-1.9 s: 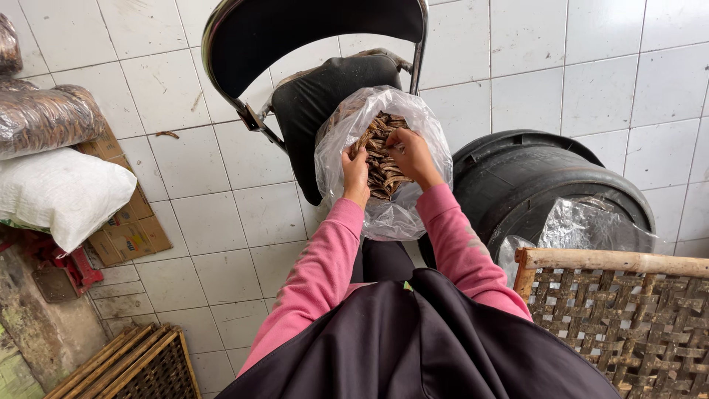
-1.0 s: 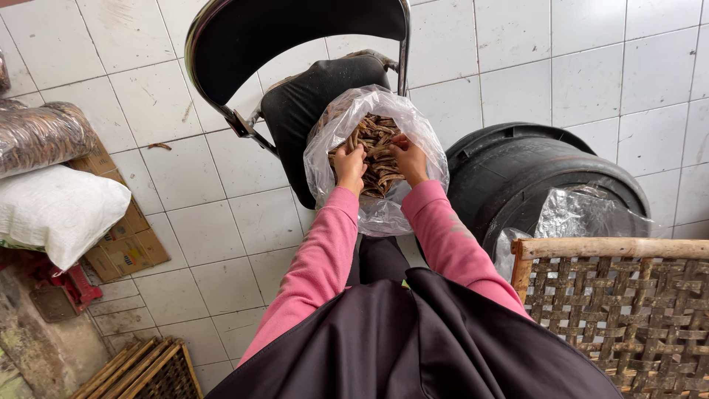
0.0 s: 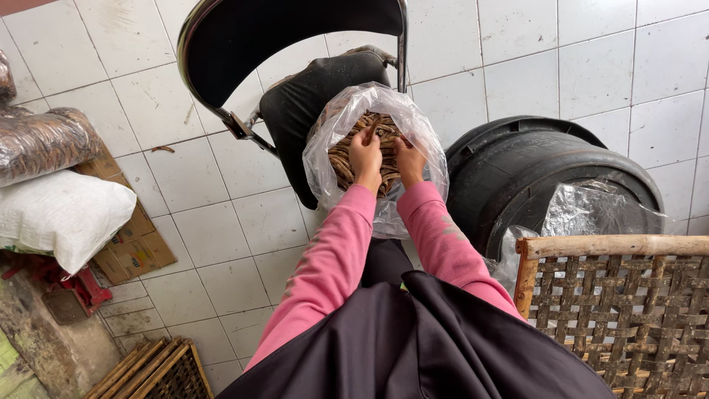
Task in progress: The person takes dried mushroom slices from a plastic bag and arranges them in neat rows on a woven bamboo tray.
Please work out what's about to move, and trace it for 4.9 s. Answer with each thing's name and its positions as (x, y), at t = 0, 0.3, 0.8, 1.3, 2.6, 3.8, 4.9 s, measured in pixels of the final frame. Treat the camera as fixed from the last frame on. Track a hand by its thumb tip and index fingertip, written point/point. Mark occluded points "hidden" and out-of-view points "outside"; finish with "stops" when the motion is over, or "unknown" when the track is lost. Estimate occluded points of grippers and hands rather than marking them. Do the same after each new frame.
left hand: (376, 137)/(373, 130) (367, 138)/(368, 131) (356, 153)/(357, 148) (378, 165)/(375, 167) (371, 140)/(368, 140) (375, 148)/(375, 148) (479, 208)/(484, 196)
right hand: (397, 139)/(400, 138) (388, 153)/(396, 140) (367, 186)/(366, 179) (387, 159)/(391, 152) (396, 157)/(387, 160) (399, 160)/(392, 169) (533, 343)/(540, 323)

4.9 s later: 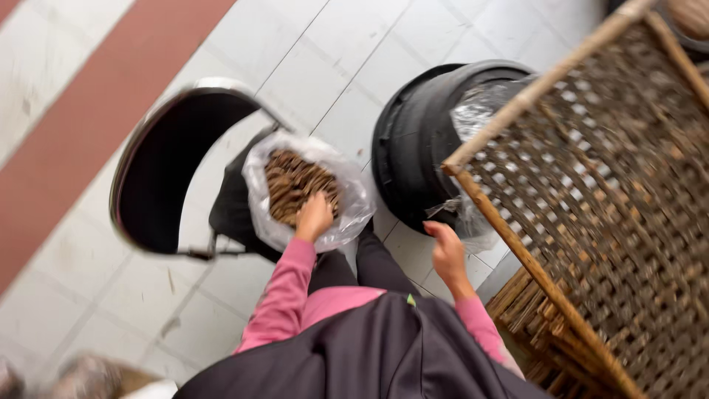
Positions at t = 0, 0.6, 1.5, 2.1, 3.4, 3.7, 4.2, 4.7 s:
left hand: (331, 205)/(326, 195) (498, 308)/(508, 292) outside outside outside outside outside outside
right hand: (439, 238)/(429, 224) (551, 327)/(552, 322) outside outside outside outside outside outside

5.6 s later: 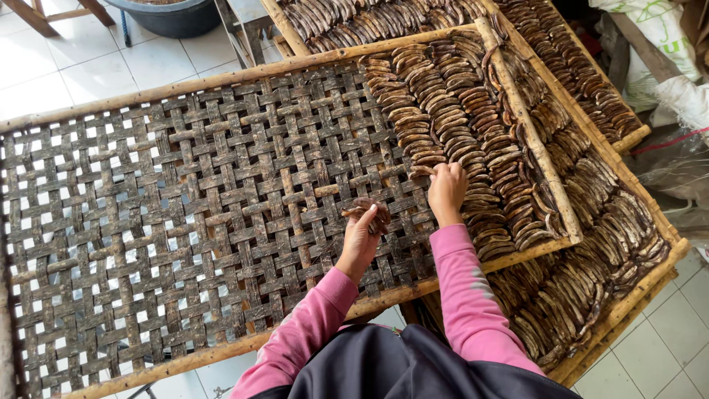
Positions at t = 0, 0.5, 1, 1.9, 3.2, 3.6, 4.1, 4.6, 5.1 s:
bunch of dried brown slices: (368, 214) (368, 208) (363, 212) (340, 242) outside outside outside outside outside
left hand: (372, 208)/(370, 204) (347, 203)/(377, 197) (366, 209)/(367, 201) (351, 240)/(349, 232) outside outside outside outside outside
right hand: (432, 177)/(437, 172) (377, 210)/(380, 204) (432, 157)/(435, 142) (358, 253)/(361, 246) outside outside outside outside outside

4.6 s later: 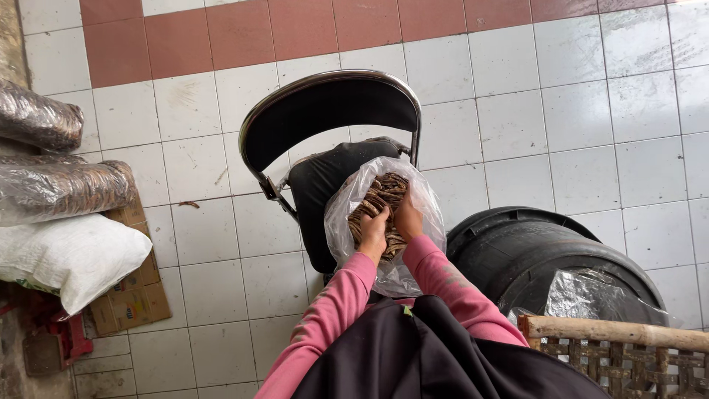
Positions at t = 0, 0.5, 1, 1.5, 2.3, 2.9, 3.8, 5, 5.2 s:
left hand: (387, 208)/(382, 203) (379, 199)/(376, 200) (381, 204)/(380, 204) (387, 208)/(382, 206) (387, 207)/(384, 203) (385, 207)/(384, 204) (386, 208)/(383, 204) (388, 219)/(381, 217) (390, 221)/(379, 218)
right hand: (395, 208)/(413, 182) (388, 207)/(385, 201) (420, 182)/(421, 183) (409, 178)/(407, 180) (414, 191)/(408, 179) (408, 185)/(407, 181) (409, 191)/(404, 179) (404, 218)/(400, 210) (409, 216)/(404, 208)

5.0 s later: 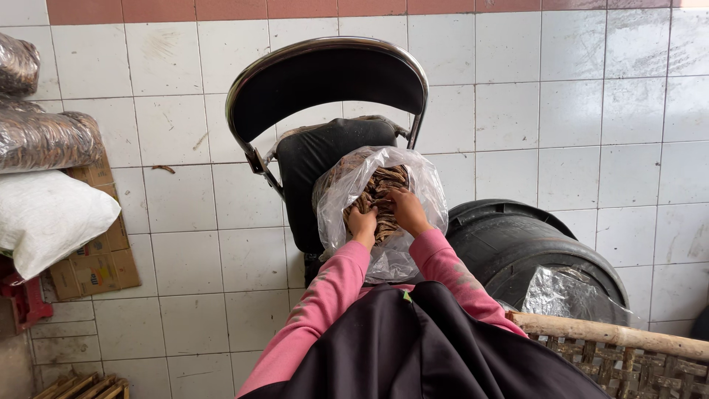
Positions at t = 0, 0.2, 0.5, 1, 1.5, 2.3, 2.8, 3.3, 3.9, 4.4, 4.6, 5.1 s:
bunch of dried brown slices: (361, 205) (364, 204) (366, 205) (371, 195) (368, 196) (357, 199) (359, 198) (361, 198) (361, 195) (361, 197) (361, 196) hidden
left hand: (377, 207)/(369, 205) (379, 209)/(367, 206) (380, 207)/(368, 203) (383, 205)/(377, 194) (377, 196)/(375, 194) (364, 188)/(366, 189) (367, 198)/(364, 191) (365, 197)/(368, 193) (371, 198)/(368, 190) (369, 199)/(366, 191) (369, 195)/(369, 189) (356, 163)/(354, 169)
right hand: (393, 206)/(389, 198) (398, 204)/(393, 196) (392, 199)/(391, 195) (385, 198)/(383, 192) (384, 201)/(382, 190) (394, 197)/(388, 191) (385, 193)/(382, 181) (391, 187)/(391, 184) (373, 196)/(374, 185) (395, 188)/(390, 180) (375, 196)/(374, 187) (386, 172)/(386, 166)

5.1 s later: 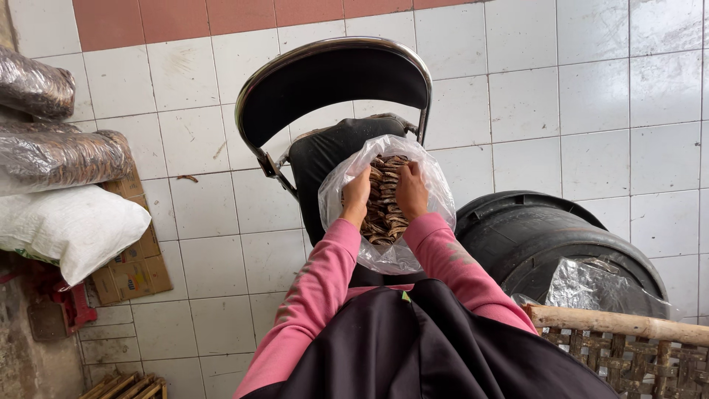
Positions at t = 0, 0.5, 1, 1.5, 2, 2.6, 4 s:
left hand: (368, 166)/(366, 172) (361, 169)/(361, 171) (421, 288)/(427, 280) outside outside outside outside
right hand: (399, 177)/(400, 170) (375, 175)/(392, 155) (449, 320)/(447, 311) outside outside outside outside

